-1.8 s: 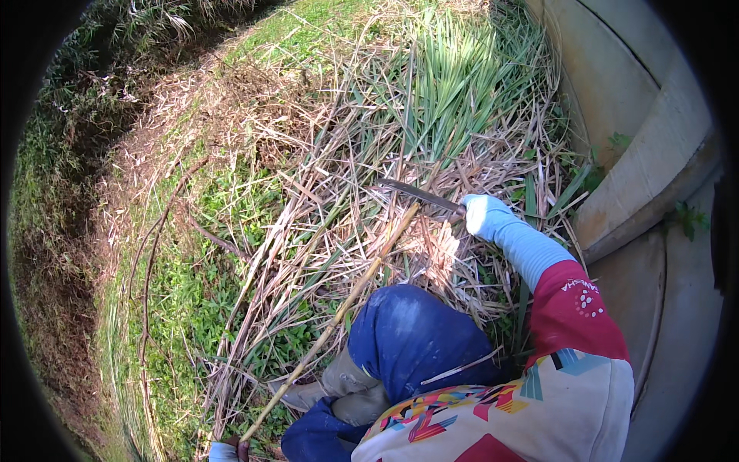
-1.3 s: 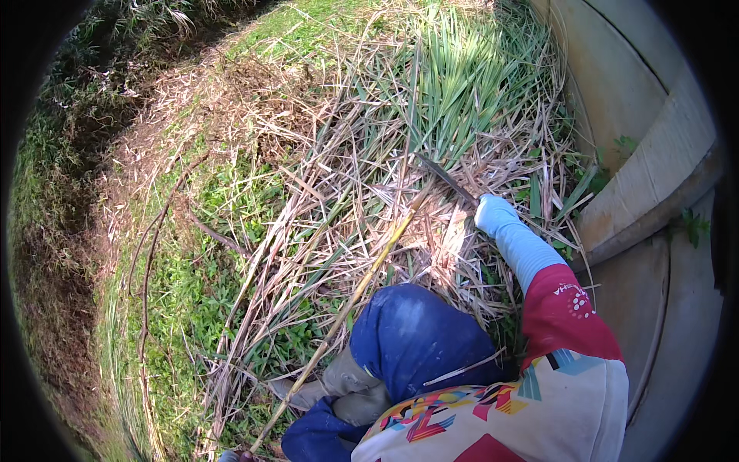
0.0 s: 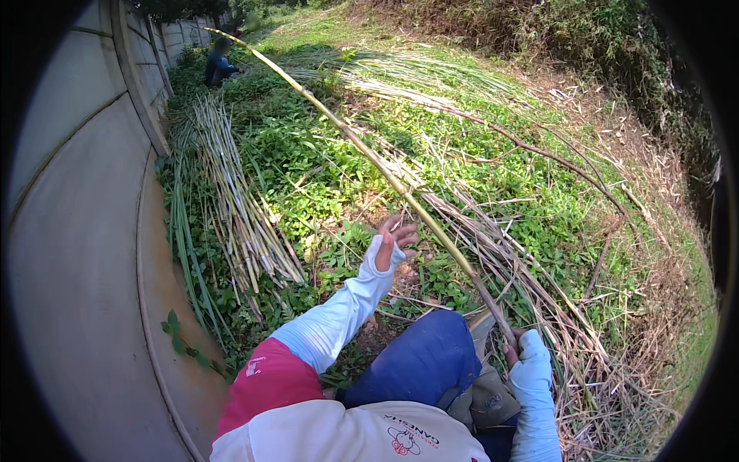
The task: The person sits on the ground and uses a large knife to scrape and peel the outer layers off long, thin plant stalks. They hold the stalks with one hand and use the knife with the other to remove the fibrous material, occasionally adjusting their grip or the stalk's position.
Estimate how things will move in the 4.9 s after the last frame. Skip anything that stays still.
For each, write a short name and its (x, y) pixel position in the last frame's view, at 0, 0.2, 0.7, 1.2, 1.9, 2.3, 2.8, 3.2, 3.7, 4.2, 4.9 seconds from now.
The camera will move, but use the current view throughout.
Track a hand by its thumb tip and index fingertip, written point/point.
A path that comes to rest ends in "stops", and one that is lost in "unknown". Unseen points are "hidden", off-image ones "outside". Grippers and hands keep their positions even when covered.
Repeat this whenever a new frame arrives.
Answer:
long thin yellow stalk: (387, 176) (316, 221) (301, 232) (259, 165) (286, 216) (294, 218) stops
pale stalk with dry sheath and green core: hidden hidden hidden hidden hidden hidden hidden hidden hidden (570, 293) (549, 266)
left hand: (381, 234)/(398, 216) (382, 289)/(389, 287) (357, 303)/(354, 311) (278, 188)/(279, 197) (345, 266)/(322, 259) (471, 337)/(471, 316) (497, 423)/(500, 407) (495, 427)/(494, 410) (507, 457)/(507, 441) (486, 441)/(481, 429) (538, 374)/(523, 379)
right hand: (507, 350)/(515, 334) (428, 355)/(435, 316) (501, 400)/(511, 392) (475, 407)/(483, 397) (473, 403)/(482, 394) (474, 403)/(479, 395) (480, 413)/(484, 404) (481, 411)/(484, 402) (473, 418)/(475, 409) (445, 432)/(445, 420) (589, 319)/(585, 313)

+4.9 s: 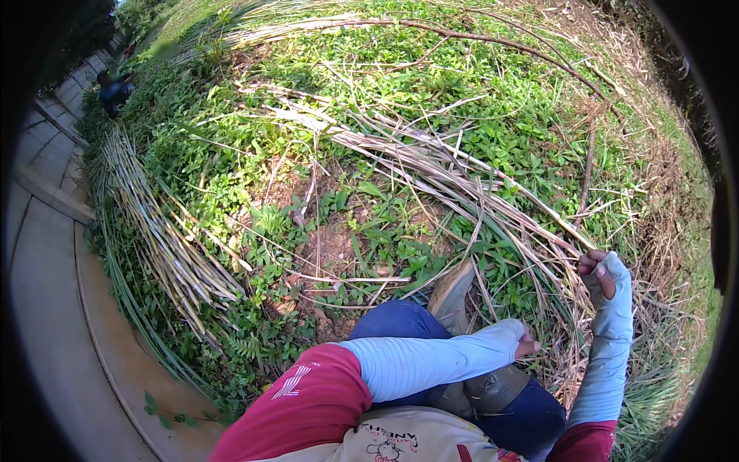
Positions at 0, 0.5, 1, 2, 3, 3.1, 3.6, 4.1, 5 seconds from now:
pale stalk with dry sheath and green core: (525, 194) (485, 179) (501, 190) (574, 158) (465, 262) (410, 255) (338, 57) (439, 160) (459, 316)
left hand: (536, 346)/(519, 348) (524, 378)/(512, 370) (522, 375)/(515, 361) (498, 357)/(495, 342) (210, 201)/(276, 183) (178, 192)/(257, 163) (32, 181)/(61, 114) (186, 132)/(193, 143) (298, 236)/(320, 246)
right hand: (596, 266)/(587, 250) (549, 208)/(545, 213) (550, 215)/(551, 220) (562, 153)/(561, 159) (572, 284)/(575, 275) (614, 307)/(619, 300) (656, 301)/(655, 293) (639, 328)/(638, 320) (523, 438)/(524, 437)

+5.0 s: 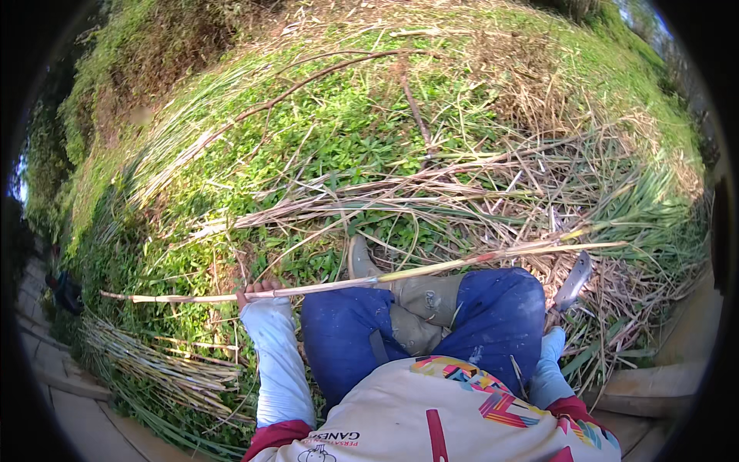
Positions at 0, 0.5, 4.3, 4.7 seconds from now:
pale stalk with dry sheath and green core: (381, 278) (416, 253) hidden (321, 255)
left hand: (233, 291)/(248, 289) (211, 268)/(234, 270) unknown
right hand: (544, 326)/(545, 325) (539, 320)/(548, 322) (574, 304)/(601, 297) (500, 268)/(504, 226)

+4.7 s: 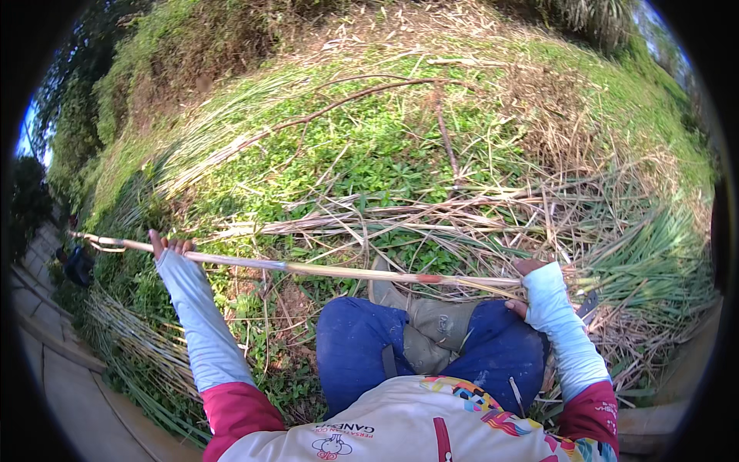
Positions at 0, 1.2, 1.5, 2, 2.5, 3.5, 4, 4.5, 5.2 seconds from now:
pale stalk with dry sheath and green core: (346, 273) (539, 207) (561, 267) (478, 285) (445, 295) (426, 316) (431, 320) (438, 323) (446, 328)
left hand: (136, 220)/(153, 228) (422, 355)/(425, 333) (427, 363)/(432, 348) (387, 289)/(392, 282) (381, 301)/(389, 287) (333, 324)/(340, 311) (335, 326)/(338, 315) (339, 328)/(342, 318) (356, 322)/(351, 305)
right hand: (512, 300)/(520, 261) (568, 194)/(564, 197) (565, 249)/(560, 250) (480, 280)/(476, 285) (434, 299)/(440, 277) (391, 336)/(397, 304) (357, 331)/(354, 324) (346, 339)/(350, 315) (362, 331)/(362, 317)

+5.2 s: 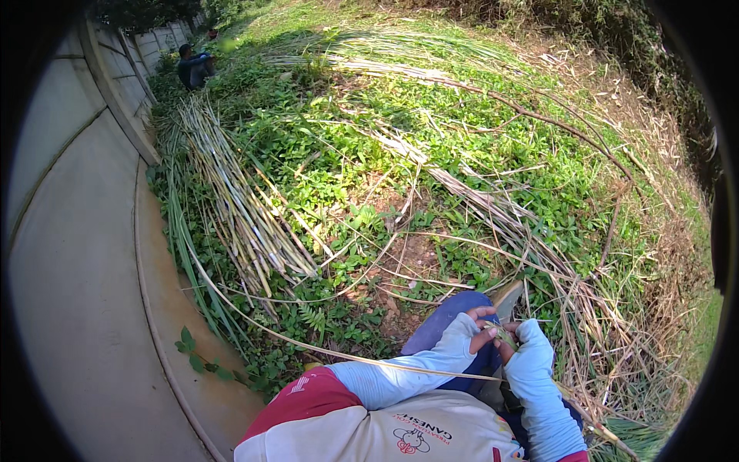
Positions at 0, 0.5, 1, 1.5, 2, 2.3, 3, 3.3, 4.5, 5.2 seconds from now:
pale stalk with dry sheath and green core: (554, 387) (503, 344) (514, 349) (519, 351) (538, 371) (537, 357) (562, 363) (555, 356) (555, 366) (549, 359)
left hand: (493, 329)/(492, 310) (493, 333)/(500, 340) (484, 322)/(489, 327) (502, 331)/(507, 337) (494, 329)/(497, 332) (460, 284)/(464, 286) (485, 304)/(496, 294) (477, 299)/(493, 288) (474, 297)/(487, 308) (487, 298)/(490, 300)
right hand: (497, 341)/(507, 331) (506, 347)/(510, 343) (513, 350)/(522, 341) (529, 337)/(531, 340) (585, 319)/(571, 335) (666, 349)/(657, 354) (512, 346)/(523, 331) (517, 339)/(525, 324) (505, 334)/(507, 328) (512, 328)/(523, 322)

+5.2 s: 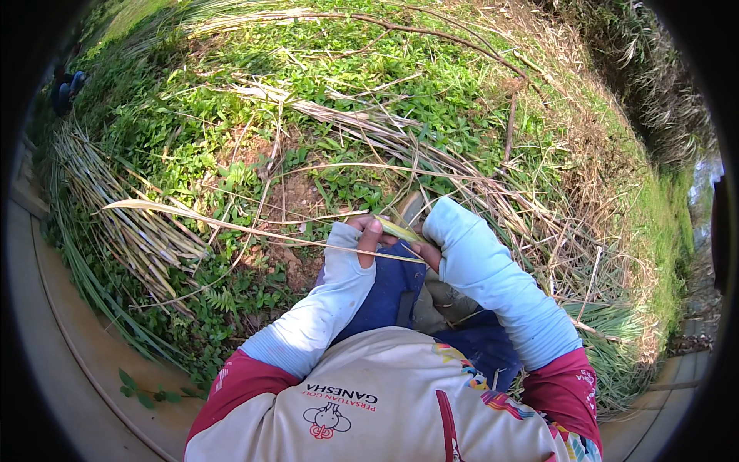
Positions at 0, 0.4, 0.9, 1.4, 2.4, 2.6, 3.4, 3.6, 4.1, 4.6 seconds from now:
large knife: (559, 330) (559, 330) (559, 330) (559, 330) (559, 330) (559, 330) (559, 330) (559, 330) (559, 330) (545, 347)
pale stalk with dry sheath and green core: (473, 271) (423, 242) (426, 239) (497, 280) (494, 265) (493, 269) (495, 270) (489, 269) (500, 295) (538, 303)
left hand: (377, 221)/(384, 222) (405, 238)/(404, 228) (410, 237)/(403, 225) (410, 229)/(401, 221) (383, 224)/(383, 206) (388, 230)/(387, 211) (398, 232)/(394, 217) (377, 221)/(372, 210) (380, 258)/(388, 243) (422, 266)/(423, 257)
right hand: (417, 247)/(428, 237) (430, 247)/(412, 224) (434, 234)/(436, 218) (449, 223)/(451, 234) (427, 250)/(435, 223) (418, 254)/(432, 236) (454, 219)/(458, 221) (524, 184)/(522, 192) (554, 352)/(571, 352) (495, 367)/(501, 371)

